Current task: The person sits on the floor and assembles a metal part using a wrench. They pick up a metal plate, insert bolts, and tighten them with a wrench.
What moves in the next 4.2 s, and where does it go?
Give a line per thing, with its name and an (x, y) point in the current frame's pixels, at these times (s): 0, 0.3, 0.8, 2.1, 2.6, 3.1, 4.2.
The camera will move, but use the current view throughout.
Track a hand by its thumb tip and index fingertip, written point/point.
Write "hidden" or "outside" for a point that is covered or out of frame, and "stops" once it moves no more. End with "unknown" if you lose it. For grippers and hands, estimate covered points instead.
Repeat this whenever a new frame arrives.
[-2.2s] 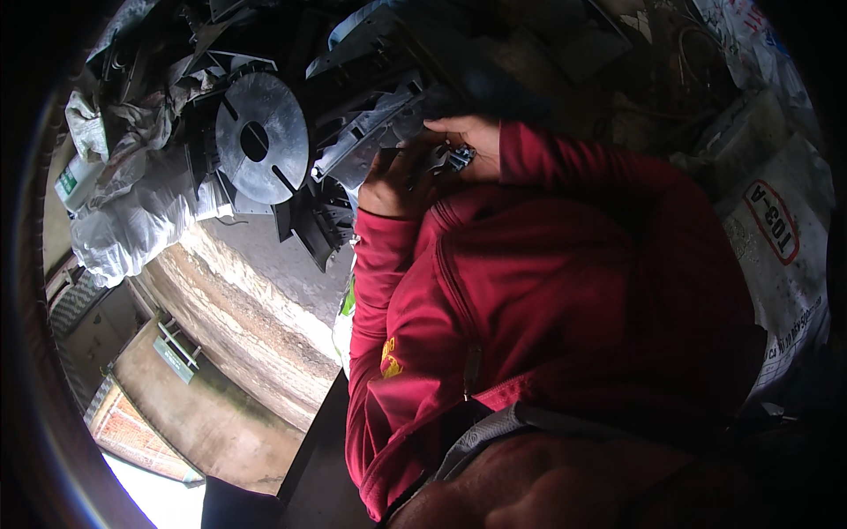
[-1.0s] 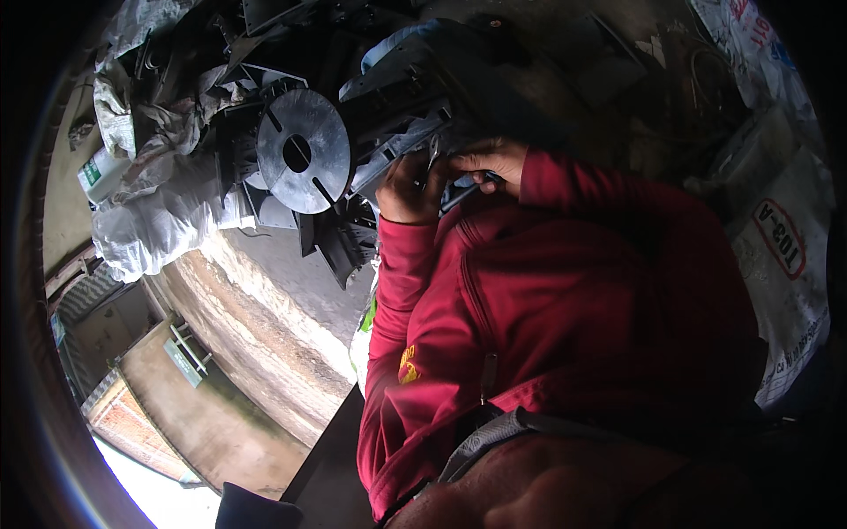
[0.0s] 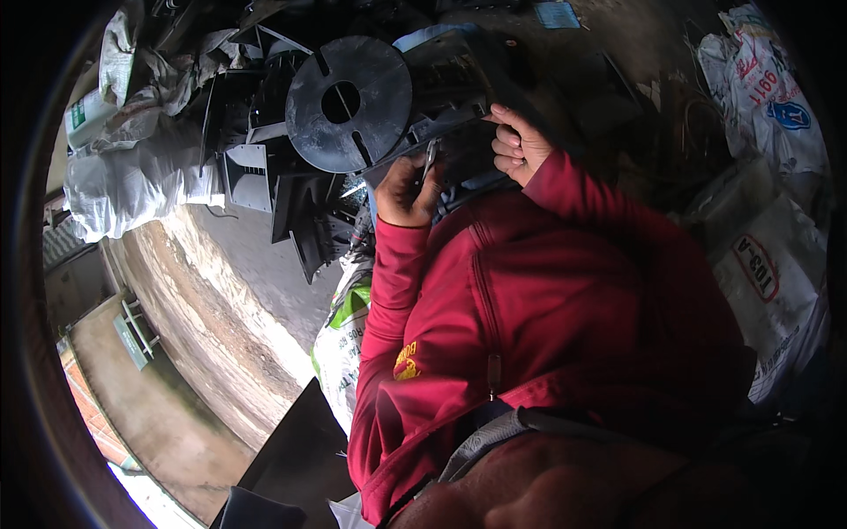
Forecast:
silver open-end wrench: (427, 167) (439, 162) (465, 150) (484, 149) (466, 148) (474, 149) (442, 166)
left hand: (438, 173)/(431, 163) (447, 160)/(441, 141) (462, 143)/(467, 122) (467, 132)/(479, 118) (458, 132)/(465, 112) (463, 130)/(472, 116) (449, 156)/(454, 139)

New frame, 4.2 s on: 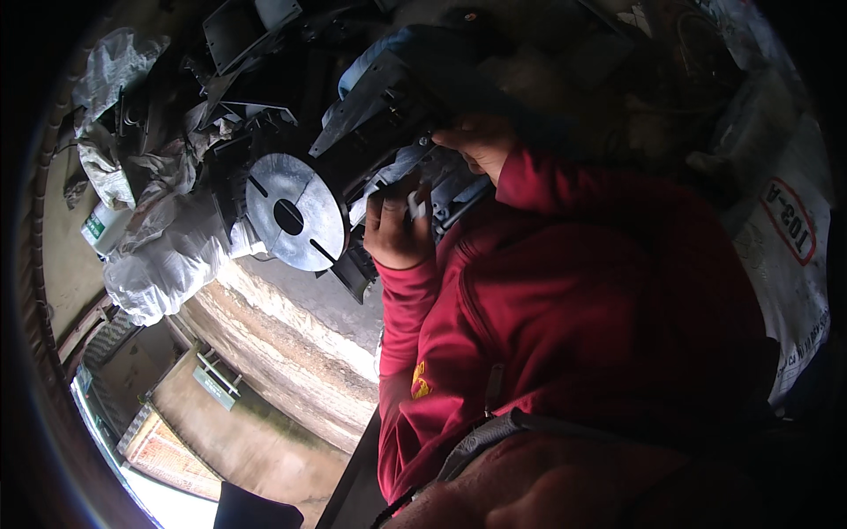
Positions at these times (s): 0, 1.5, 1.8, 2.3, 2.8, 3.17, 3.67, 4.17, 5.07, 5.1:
silver open-end wrench: (414, 206) (419, 158) (422, 157) (423, 154) (433, 142) (437, 147) (402, 167) (432, 180) stops
left hand: (419, 193)/(416, 176) (412, 182)/(402, 146) (411, 181)/(402, 147) (408, 179)/(399, 147) (429, 151)/(421, 130) (432, 153)/(423, 133) (402, 192)/(384, 164) (421, 167)/(414, 142) (424, 213)/(408, 187) (424, 212)/(409, 185)

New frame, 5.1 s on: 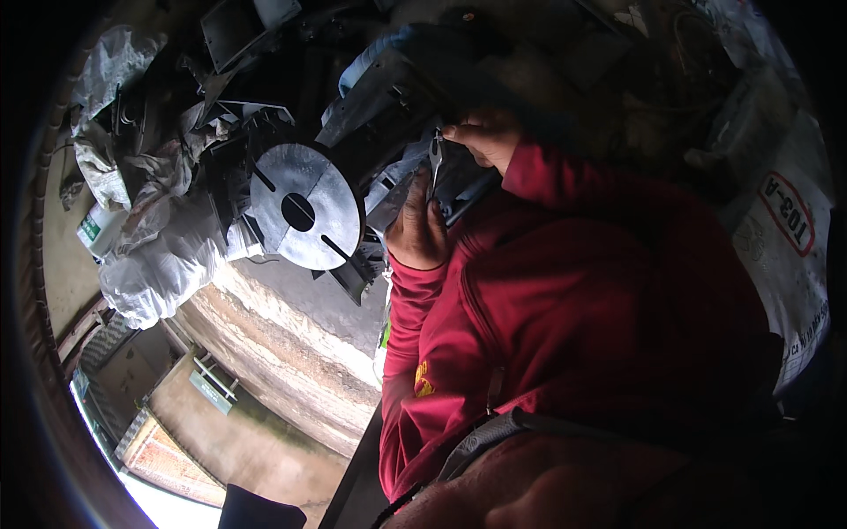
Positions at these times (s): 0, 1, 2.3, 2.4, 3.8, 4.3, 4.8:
silver open-end wrench: (434, 169) (409, 168) (357, 124) (357, 126) hidden (411, 150) (434, 153)
dark metal bracket assembly with slotted disc: (367, 157) (368, 154) (379, 151) (382, 152) (376, 147) (364, 140) (369, 139)
left hand: (427, 203)/(413, 175) (410, 180)/(406, 150) (354, 144)/(354, 128) (358, 141)/(358, 126) (392, 250)/(385, 226) (410, 185)/(400, 149) (428, 161)/(414, 143)
right hand: (444, 131)/(454, 139) (448, 126)/(459, 134) (459, 114)/(488, 126) (459, 114)/(487, 126) (450, 113)/(482, 130) (442, 113)/(464, 127) (443, 110)/(478, 123)

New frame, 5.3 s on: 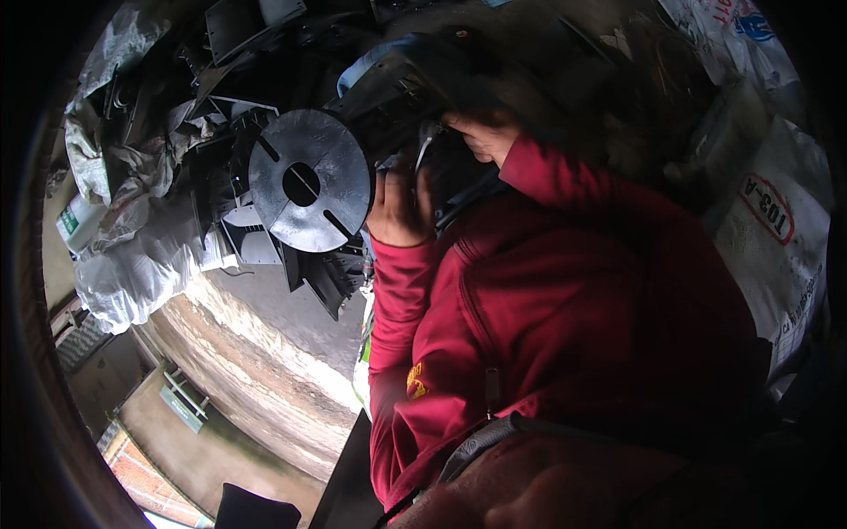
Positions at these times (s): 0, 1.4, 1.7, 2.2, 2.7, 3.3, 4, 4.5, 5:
silver open-end wrench: (422, 151) (437, 137) (425, 161) (422, 160) (402, 164) (426, 149) (423, 149) (403, 239) (456, 160)
left hand: (415, 170)/(408, 150) (445, 143)/(427, 126) (417, 184)/(414, 154) (407, 182)/(410, 149) (410, 182)/(399, 149) (410, 174)/(411, 141) (410, 174)/(404, 138) (407, 208)/(402, 194) (441, 143)/(432, 130)
right hand: (444, 117)/(468, 133) (440, 119)/(451, 136) (437, 120)/(458, 135) (437, 123)/(466, 137) (437, 119)/(462, 135) (439, 122)/(461, 138) (437, 119)/(448, 134) (445, 115)/(468, 133) (457, 118)/(457, 134)

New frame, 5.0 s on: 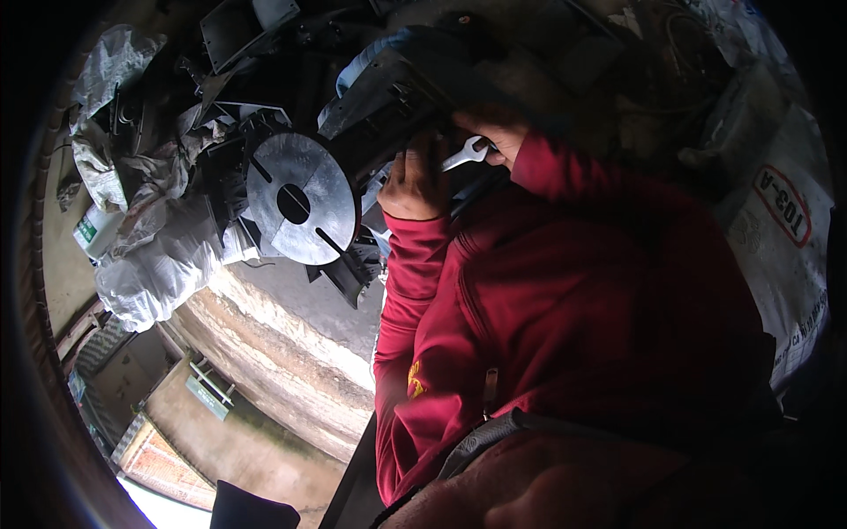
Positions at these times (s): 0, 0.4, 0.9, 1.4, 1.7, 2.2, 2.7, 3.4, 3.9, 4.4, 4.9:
silver open-end wrench: (455, 159) (463, 146) (463, 148) (458, 153) (455, 164) (456, 162) (465, 146) (466, 145) (472, 147) stops
right hand: (456, 114)/(458, 129) (467, 110)/(467, 121) (473, 86)/(467, 91) (432, 50)/(421, 55) (437, 64)/(425, 72) (464, 140)/(459, 144) (457, 129)/(461, 134) (464, 134)/(461, 137) (450, 125)/(443, 127) (459, 133)/(444, 119) (463, 131)/(447, 116)

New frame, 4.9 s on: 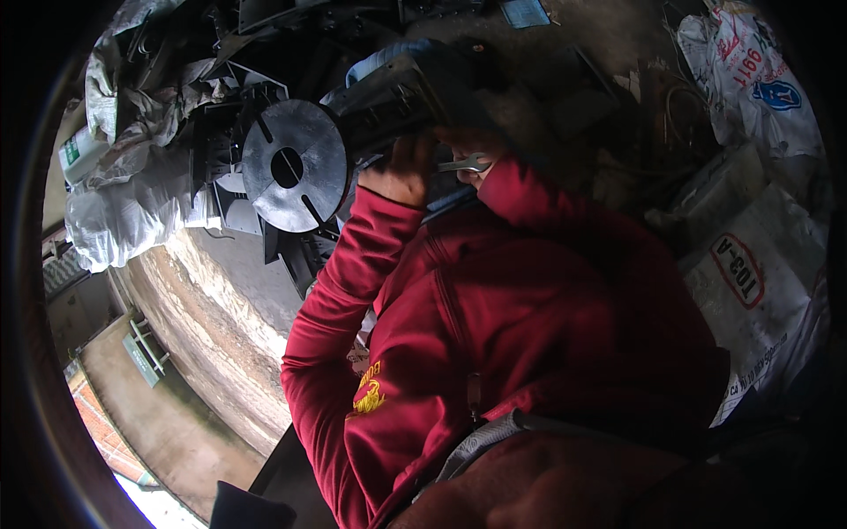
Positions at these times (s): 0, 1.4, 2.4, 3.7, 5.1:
silver open-end wrench: (455, 165) (465, 176) (397, 175) (430, 157) (271, 208)
dark metal bracket assembly with slotted disc: (359, 136) (378, 136) (371, 137) (366, 141) (370, 156)
left hand: (427, 152)/(426, 133) (442, 161)/(448, 144) (402, 188)/(412, 160) (408, 197)/(428, 167) (332, 217)/(254, 147)
right hand: (449, 150)/(438, 132) (443, 120)/(455, 141) (441, 120)/(456, 129) (439, 123)/(444, 134) (457, 127)/(456, 140)

